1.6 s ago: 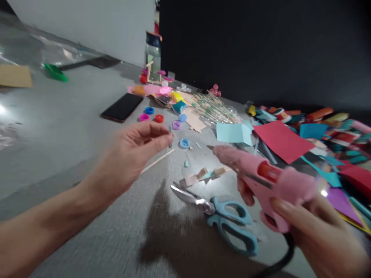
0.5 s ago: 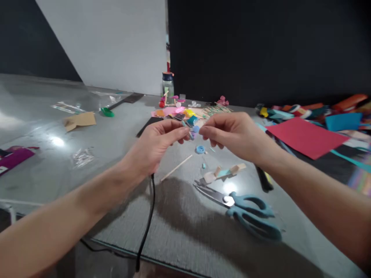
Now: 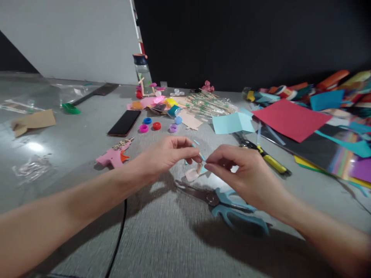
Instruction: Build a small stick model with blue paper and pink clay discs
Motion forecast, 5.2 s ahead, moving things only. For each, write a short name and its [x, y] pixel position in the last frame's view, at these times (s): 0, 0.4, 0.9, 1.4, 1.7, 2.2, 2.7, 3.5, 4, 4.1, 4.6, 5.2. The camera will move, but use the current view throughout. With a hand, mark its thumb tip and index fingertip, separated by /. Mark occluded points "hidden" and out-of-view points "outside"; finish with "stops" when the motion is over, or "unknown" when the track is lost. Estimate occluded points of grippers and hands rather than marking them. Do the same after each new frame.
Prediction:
short stick with blue paper ends: [201, 157] [203, 157] [204, 157] [202, 159] [202, 160] [201, 161] [201, 161] [201, 160] [204, 163] stops
stick model with blue paper and pink discs: [196, 173] [196, 173] [196, 173] [196, 173] [196, 173] [196, 173] [196, 173] [198, 169] [203, 161] stops
left hand: [202, 152]/[199, 160] [204, 152]/[204, 158] [199, 152]/[199, 152] [199, 155]/[200, 155] [202, 155]/[199, 157] [201, 154]/[199, 157] [201, 156]/[197, 157] [203, 168]/[204, 163] [206, 169]/[205, 169] [206, 169]/[205, 169] [209, 169]/[206, 170] [198, 161]/[199, 161]
right hand: [208, 164]/[209, 170] [211, 162]/[209, 166] [213, 164]/[213, 166] [209, 166]/[212, 173] [208, 168]/[214, 175] [206, 168]/[212, 176] [208, 168]/[213, 176] [211, 167]/[212, 174] [213, 168]/[217, 175] [214, 169]/[217, 175] [216, 169]/[220, 173] [217, 169]/[221, 174]

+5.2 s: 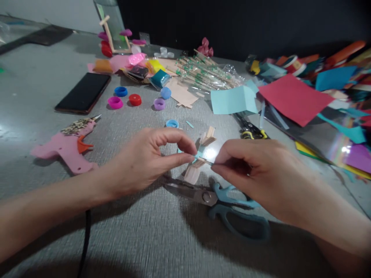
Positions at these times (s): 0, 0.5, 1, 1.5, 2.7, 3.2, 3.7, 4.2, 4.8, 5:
short stick with blue paper ends: [203, 159] [203, 157] [204, 158] [204, 158] [194, 148] [188, 149] [187, 154] [186, 150] stops
stick model with blue paper and pink discs: [199, 155] [199, 155] [199, 155] [199, 155] [201, 152] [199, 152] [200, 164] [196, 159] [194, 157] [194, 156]
left hand: [194, 155]/[195, 156] [193, 155]/[193, 158] [194, 156]/[193, 159] [196, 156]/[194, 158] [189, 173]/[188, 152] [187, 176]/[183, 160] [193, 171]/[175, 136] [193, 166]/[189, 141] [191, 165]/[187, 142] [190, 164]/[186, 142]
right hand: [218, 165]/[225, 173] [219, 160]/[226, 170] [219, 162]/[228, 172] [218, 160]/[222, 167] [229, 137]/[219, 130] [224, 140]/[214, 134] [214, 152]/[211, 146] [189, 161]/[187, 156] [187, 157]/[185, 160] [187, 157]/[185, 160]

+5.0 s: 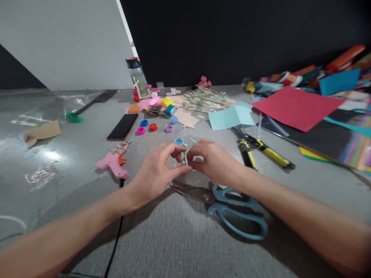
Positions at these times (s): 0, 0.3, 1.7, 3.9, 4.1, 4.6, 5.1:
short stick with blue paper ends: [186, 158] [185, 156] [190, 135] [196, 116] [195, 112] [179, 127] [175, 133]
stick model with blue paper and pink discs: [193, 162] [193, 162] [201, 145] [210, 137] [209, 133] [198, 145] [195, 149]
left hand: [190, 168]/[186, 152] [191, 170]/[185, 146] [188, 148]/[184, 142] [102, 208]/[92, 217] [173, 156]/[166, 154] [198, 138]/[191, 149] [190, 140]/[188, 150]
right hand: [188, 163]/[187, 166] [189, 162]/[187, 161] [222, 145]/[221, 146] [231, 139]/[233, 140] [231, 138]/[234, 137] [219, 150]/[222, 150] [215, 155]/[218, 153]

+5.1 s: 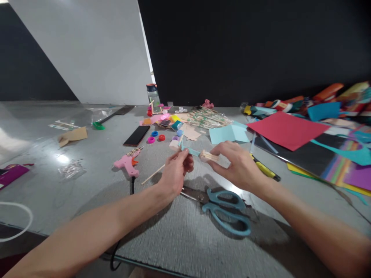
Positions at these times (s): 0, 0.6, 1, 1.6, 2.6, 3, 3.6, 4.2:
short stick with blue paper ends: [181, 141] [192, 154] stops
stick model with blue paper and pink discs: [194, 152] [200, 163] stops
left hand: [191, 147]/[189, 155] [195, 172]/[195, 176] [170, 156]/[167, 167] [195, 165]/[191, 159] [187, 166]/[188, 164] stops
right hand: [210, 160]/[212, 159] [216, 164]/[214, 164] [226, 147]/[229, 153] [215, 165]/[216, 159] [215, 167]/[215, 166] stops

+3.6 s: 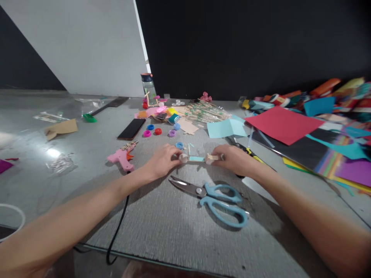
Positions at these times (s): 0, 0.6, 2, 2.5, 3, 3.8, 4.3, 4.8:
left hand: [183, 160]/[184, 158] [184, 161]/[184, 158] [184, 160]/[183, 157] [176, 149]/[176, 147] [165, 140]/[157, 149] [159, 230]/[153, 250] unknown
right hand: [213, 162]/[213, 161] [213, 161]/[213, 161] [212, 161]/[212, 160] [223, 154]/[222, 154] [230, 137]/[238, 144] [174, 259]/[159, 221] outside outside

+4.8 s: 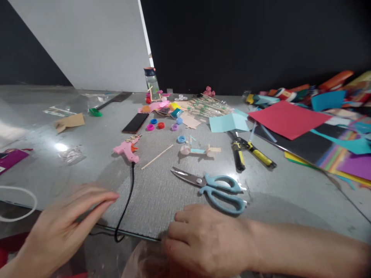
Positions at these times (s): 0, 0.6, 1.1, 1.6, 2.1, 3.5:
short stick with blue paper ends: [191, 141] [191, 141] [189, 147] [191, 162] [195, 151] [188, 140]
left hand: [112, 200]/[124, 200] [178, 156]/[178, 147] [183, 152]/[183, 150] [186, 157]/[184, 154] [187, 152]/[187, 152] [182, 153]/[185, 147]
right hand: [170, 260]/[178, 255] [172, 254]/[178, 249] [173, 250]/[181, 246] stops

